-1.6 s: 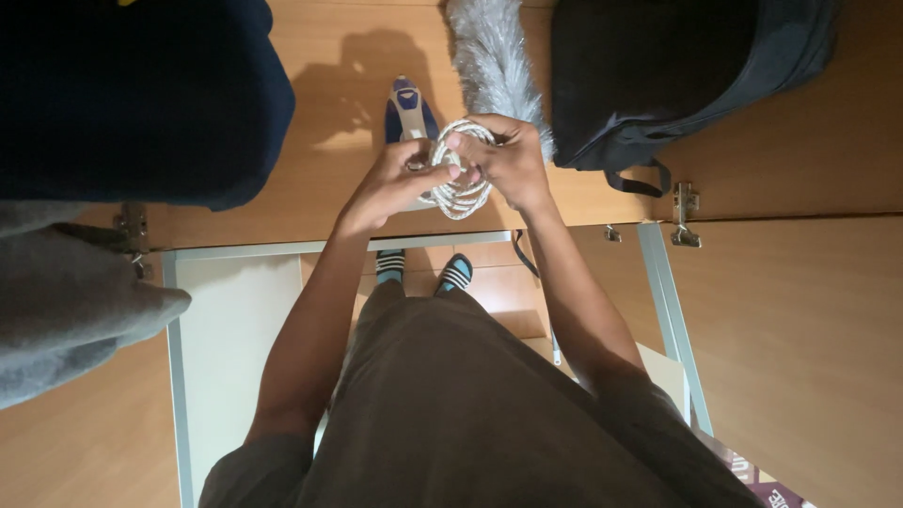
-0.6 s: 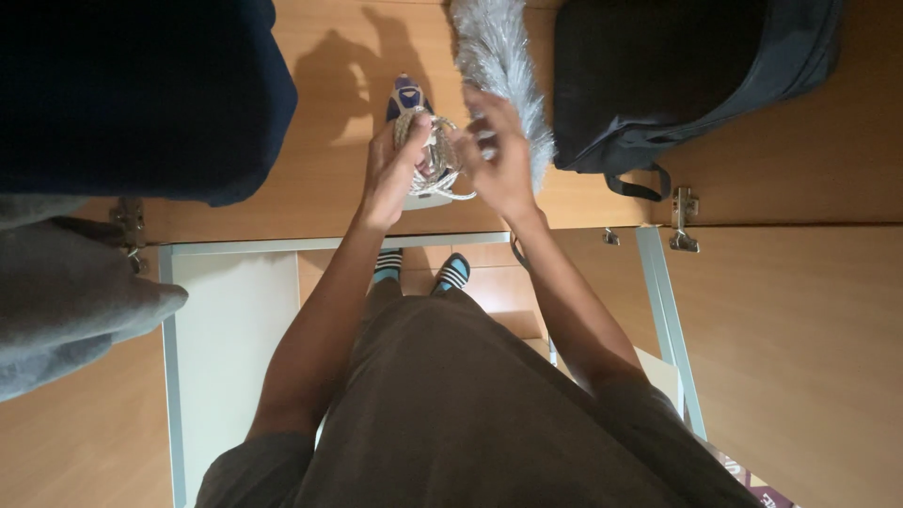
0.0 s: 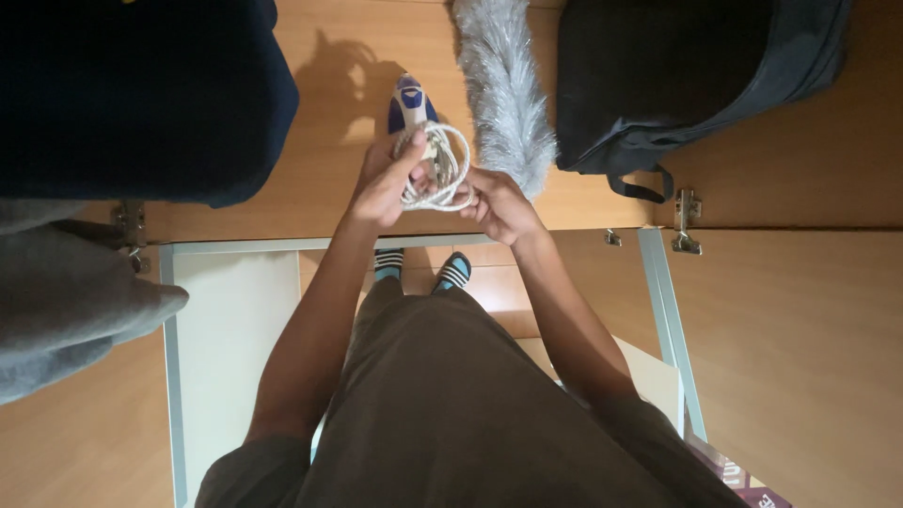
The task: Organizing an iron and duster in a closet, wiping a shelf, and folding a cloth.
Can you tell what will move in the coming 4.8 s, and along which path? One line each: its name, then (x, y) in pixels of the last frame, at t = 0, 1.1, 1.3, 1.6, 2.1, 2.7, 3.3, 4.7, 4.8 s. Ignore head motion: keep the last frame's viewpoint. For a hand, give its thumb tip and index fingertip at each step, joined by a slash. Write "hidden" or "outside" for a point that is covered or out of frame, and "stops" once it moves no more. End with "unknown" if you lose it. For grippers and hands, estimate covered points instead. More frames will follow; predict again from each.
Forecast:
left hand: (420, 136)/(437, 141) (417, 147)/(422, 144) (448, 149)/(434, 140) (446, 158)/(425, 139) (448, 165)/(464, 137) (426, 136)/(421, 104) (440, 147)/(419, 130) (419, 120)/(393, 107) (418, 119)/(399, 106)
right hand: (468, 168)/(450, 174) (440, 168)/(439, 153) (451, 155)/(448, 146) (466, 143)/(450, 147) (467, 137)/(452, 137) (456, 130)/(454, 123) (456, 141)/(456, 128) (421, 124)/(423, 116) (432, 120)/(426, 111)

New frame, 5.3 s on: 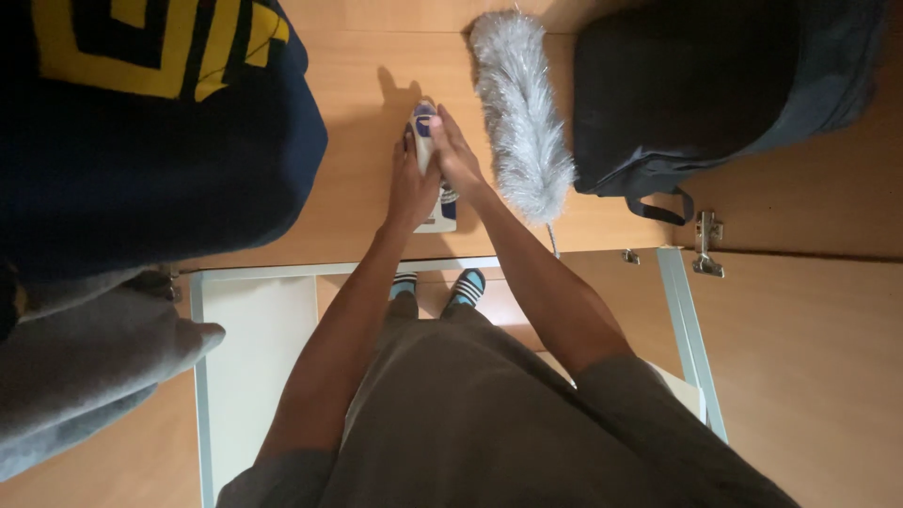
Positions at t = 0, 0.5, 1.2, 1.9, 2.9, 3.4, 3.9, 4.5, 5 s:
blue and white iron with cord: (429, 165) (432, 164) (496, 112) (522, 149) (543, 60) (556, 28) (558, 44) stops
fluffy grey duster: (525, 127) (527, 120) (572, 129) (610, 72) (612, 185) (594, 202) (581, 208) (650, 255) outside
left hand: (438, 150)/(413, 127) (442, 158)/(419, 144) (497, 141)/(481, 110) (533, 195)/(505, 177) (542, 109)/(520, 85) (543, 76)/(530, 53) (526, 130)/(526, 104) (592, 325)/(605, 321) outside
right hand: (437, 116)/(444, 103) (525, 189)/(542, 173) (579, 231)/(584, 218) (581, 188)/(586, 177) (587, 283)/(586, 280) (575, 296)/(578, 288) (558, 299)/(558, 295) (608, 342)/(621, 334) (552, 496)/(559, 485)

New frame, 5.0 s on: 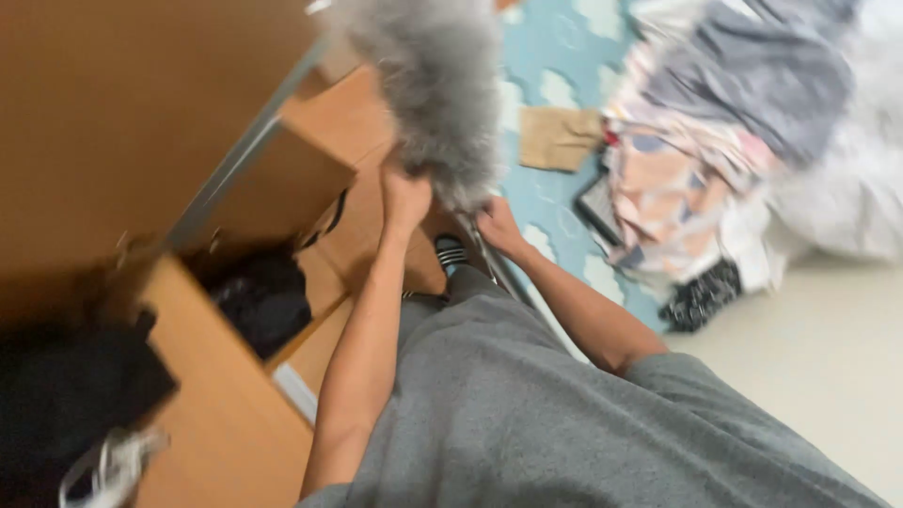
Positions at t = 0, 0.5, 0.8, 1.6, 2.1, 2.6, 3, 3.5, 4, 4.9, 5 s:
fluffy grey duster: (437, 99) (525, 56) (590, 63) (559, 46) (570, 21) (553, 37) (553, 37) hidden hidden hidden hidden
tan wiping cloth: (559, 138) (559, 138) (559, 138) (559, 138) (574, 114) (382, 169) (251, 337) (202, 495) (281, 488) outside outside
left hand: (429, 161)/(429, 142) (517, 184)/(511, 161) (508, 149)/(515, 140) (497, 141)/(502, 122) (485, 133)/(486, 138) (354, 194)/(356, 162) (258, 368)/(233, 358) outside outside outside outside
right hand: (480, 214)/(467, 211) (517, 144)/(512, 141) (529, 127)/(529, 122) (568, 171)/(566, 176) (578, 126)/(582, 105) (399, 119)/(374, 135) (264, 347)/(233, 331) (154, 471)/(116, 465) (245, 496)/outside outside outside

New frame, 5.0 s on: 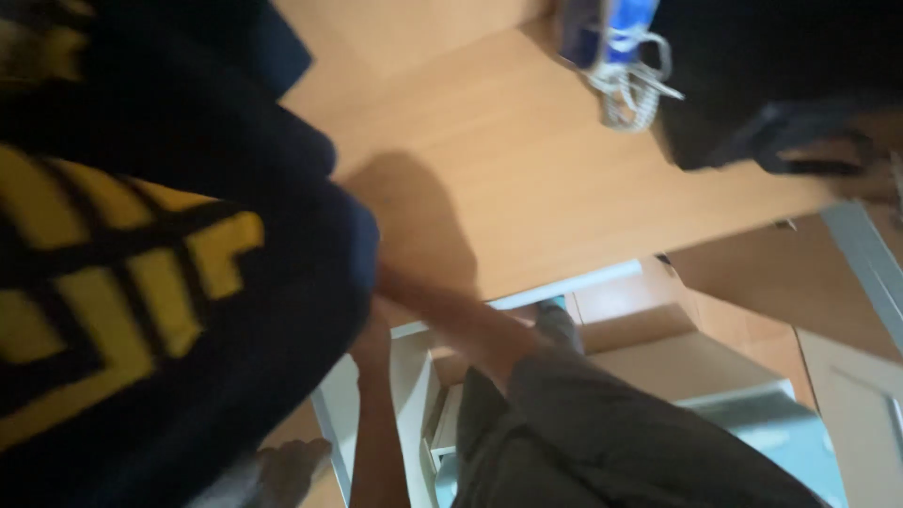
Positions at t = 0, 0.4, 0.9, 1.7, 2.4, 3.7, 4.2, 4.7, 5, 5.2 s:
tan wiping cloth: (410, 165) (566, 205) (623, 171) (431, 217) (581, 218) (616, 196) (551, 158) (494, 77) (552, 182) (593, 209)
left hand: (375, 301)/(362, 288) (495, 240)/(484, 212) (520, 224)/(508, 190) (398, 231)/(382, 214) (461, 228)/(435, 202) (586, 174)/(571, 139) (527, 180)/(511, 153) (499, 134)/(480, 105) (527, 177)/(491, 138) (536, 195)/(513, 164)
right hand: (358, 266)/(365, 236) (557, 233)/(559, 195) (604, 205)/(621, 164) (423, 237)/(407, 210) (563, 242)/(563, 205) (644, 217)/(651, 179) (544, 181)/(547, 137) (497, 90)/(495, 51) (553, 202)/(548, 163) (597, 233)/(599, 193)

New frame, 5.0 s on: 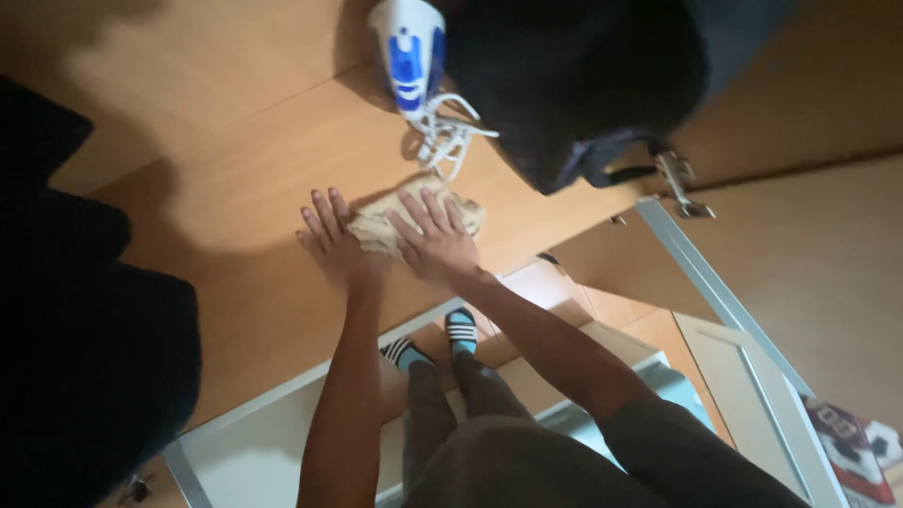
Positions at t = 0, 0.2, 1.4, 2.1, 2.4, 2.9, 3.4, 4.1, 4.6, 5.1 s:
tan wiping cloth: (413, 219) (457, 238) (590, 285) outside outside outside stops
left hand: (377, 222)/(332, 189) (388, 239)/(358, 213) (640, 321)/(638, 300) outside outside outside outside outside outside outside
right hand: (402, 244)/(390, 208) (450, 266)/(443, 229) (601, 316)/(624, 305) outside outside outside outside outside outside outside

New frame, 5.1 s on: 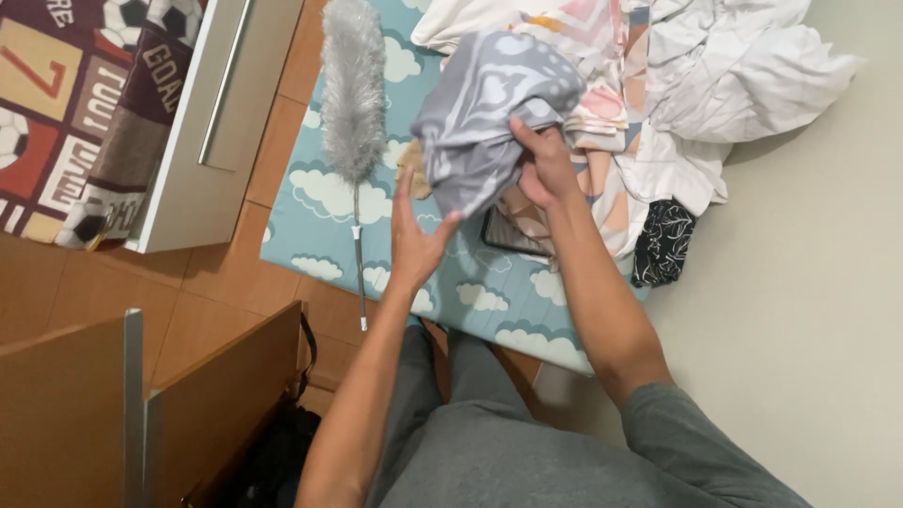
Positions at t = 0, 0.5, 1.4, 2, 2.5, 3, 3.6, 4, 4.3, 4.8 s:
grey patterned cloth: (490, 116) (482, 236) (500, 286) (494, 263) (499, 245) (449, 242) (289, 441) outside outside outside
left hand: (459, 215)/(408, 167) (448, 230)/(461, 214) (492, 291)/(502, 262) (491, 268)/(499, 258) (484, 253)/(489, 247) (368, 248)/(379, 221) outside outside outside outside
right hand: (517, 123)/(512, 99) (463, 257)/(460, 230) (481, 310)/(488, 285) (515, 280)/(577, 235) (551, 242)/(591, 191) (526, 209)/(506, 184) (229, 452)/(211, 452) unknown

